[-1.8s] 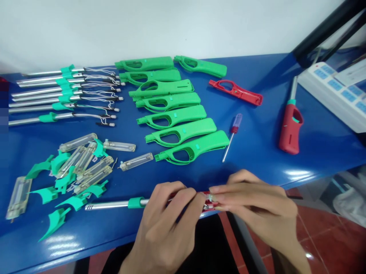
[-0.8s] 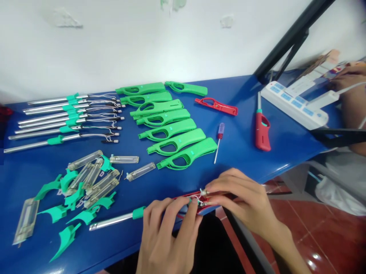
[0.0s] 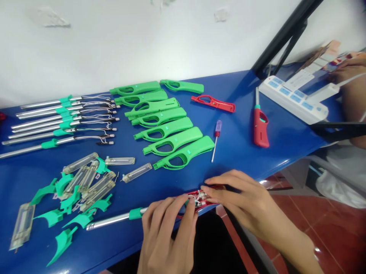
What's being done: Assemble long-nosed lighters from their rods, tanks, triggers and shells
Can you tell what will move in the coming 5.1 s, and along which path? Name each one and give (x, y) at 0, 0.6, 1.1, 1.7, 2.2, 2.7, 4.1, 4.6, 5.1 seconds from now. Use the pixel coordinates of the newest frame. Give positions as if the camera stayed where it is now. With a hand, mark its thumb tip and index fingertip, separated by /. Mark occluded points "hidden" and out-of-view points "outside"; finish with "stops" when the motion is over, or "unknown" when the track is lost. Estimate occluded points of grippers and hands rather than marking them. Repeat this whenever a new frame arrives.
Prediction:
red long-nosed lighter body with metal rod: (173, 206) (174, 206) (170, 204) (169, 206) (163, 208) (163, 208) (162, 207) (161, 208) (159, 209)
red lighter shell half: (215, 104) (215, 104) (215, 104) (214, 103) (206, 237) (201, 234) (193, 203) (189, 204) (187, 207)
left hand: (187, 214)/(195, 203) (181, 213)/(199, 200) (184, 211)/(198, 198) (186, 219)/(197, 205) (146, 234)/(150, 211) (143, 247)/(162, 220) (142, 220)/(162, 198) (142, 219)/(162, 197) unknown
right hand: (219, 197)/(203, 192) (217, 195)/(201, 189) (243, 157)/(233, 152) (222, 106)/(218, 102) (243, 213)/(221, 210) (213, 248)/(202, 204) (237, 232)/(246, 242) (204, 175)/(222, 208) (205, 174)/(221, 205)

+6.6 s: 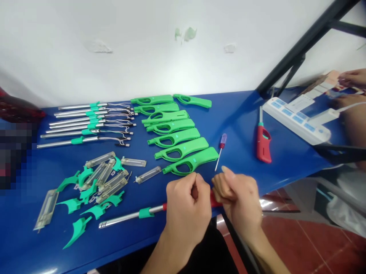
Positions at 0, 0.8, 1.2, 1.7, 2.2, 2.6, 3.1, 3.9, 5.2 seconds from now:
red long-nosed lighter body with metal rod: (172, 205) (172, 203) (174, 205) (172, 208) (173, 210) (174, 211) (174, 212) (178, 218) (174, 232)
red lighter shell half: (210, 199) (209, 197) (213, 199) (202, 203) (208, 204) (204, 207) (202, 209) (205, 213) (204, 217)
left hand: (197, 176)/(194, 201) (201, 180)/(198, 210) (205, 184)/(203, 213) (211, 192)/(213, 219) (193, 188)/(191, 220) (191, 218)/(197, 206) (161, 224)/(166, 203) (156, 231)/(163, 214) unknown
right hand: (223, 168)/(237, 199) (218, 171)/(232, 200) (216, 172)/(231, 200) (211, 177)/(224, 208) (235, 179)/(242, 209) (217, 216)/(214, 199) (219, 212)/(211, 202) (218, 213)/(208, 200) (208, 221)/(212, 222)

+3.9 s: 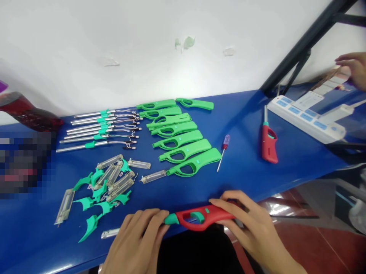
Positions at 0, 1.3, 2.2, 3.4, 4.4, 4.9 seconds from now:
red long-nosed lighter body with metal rod: (182, 218) (177, 231) (167, 213) (164, 211) stops
small purple-handled screwdriver: (225, 147) (225, 147) (225, 147) (225, 147) (234, 146) (265, 184)
right hand: (221, 214)/(212, 201) (211, 221)/(216, 222) (213, 194)/(227, 219) (229, 154)/(227, 156) (232, 143)/(237, 129) (264, 184)/(302, 192)

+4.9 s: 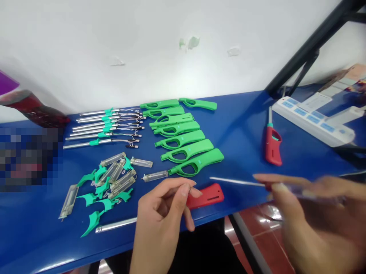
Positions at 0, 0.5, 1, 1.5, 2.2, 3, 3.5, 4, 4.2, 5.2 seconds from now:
small purple-handled screwdriver: (269, 186) (273, 213) (268, 216) (265, 210) (277, 202) (260, 197) (250, 194) (248, 191) (243, 188) (242, 184)
tiny metal screw: (190, 187) (199, 186) (197, 187) (197, 186) (207, 192) hidden hidden hidden hidden hidden
left hand: (189, 181)/(194, 185) (201, 179)/(205, 184) (199, 176)/(205, 185) (200, 176)/(203, 185) (208, 186)/(215, 189) (218, 197)/(237, 186) (221, 190)/(233, 182) (217, 192)/(231, 184) (218, 192)/(231, 184) (220, 195)/(232, 185)
right hand: (267, 186)/(308, 194) (263, 214)/(268, 214) (259, 226)/(273, 252) (258, 218)/(279, 233) (267, 200)/(292, 214) unknown

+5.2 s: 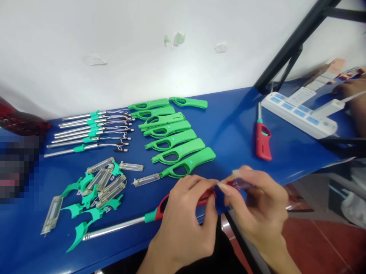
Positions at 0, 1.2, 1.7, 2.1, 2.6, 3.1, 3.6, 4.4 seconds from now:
small purple-handled screwdriver: (230, 185) (229, 187) (237, 189) (238, 190) (238, 192) (237, 194) (230, 194) (230, 198)
left hand: (211, 196)/(222, 185) (212, 191)/(223, 195) (204, 189)/(219, 194) (213, 200)/(217, 191) (214, 197)/(216, 191) stops
right hand: (221, 186)/(236, 174) (237, 192)/(228, 175) (240, 189)/(233, 170) (236, 192)/(233, 179) (235, 193)/(233, 180) (234, 187)/(238, 174) (237, 198)/(232, 179) (242, 200)/(230, 178)

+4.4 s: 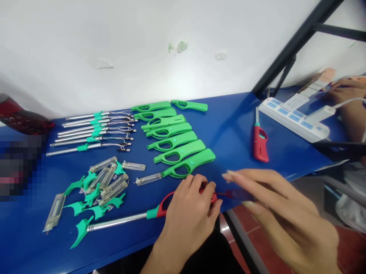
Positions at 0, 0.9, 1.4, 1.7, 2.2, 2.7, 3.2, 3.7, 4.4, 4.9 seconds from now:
small purple-handled screwdriver: (230, 194) (234, 194) (236, 191) (236, 193) (234, 196) (235, 194) (233, 199) (240, 195) (223, 161) (221, 158)
left hand: (215, 197)/(216, 189) (214, 196)/(215, 191) (215, 195)/(216, 187) (215, 196)/(215, 189) (214, 196)/(215, 191) (214, 195)/(215, 188) (213, 196)/(216, 188) (212, 197)/(217, 184) (213, 196)/(215, 184) (206, 206)/(216, 185)
right hand: (241, 197)/(231, 175) (246, 197)/(236, 180) (249, 193)/(235, 178) (249, 196)/(239, 182) (245, 202)/(231, 183) (247, 192)/(234, 195) (231, 197)/(226, 200) (243, 191)/(241, 190) (225, 160)/(221, 159) (233, 160)/(229, 158)

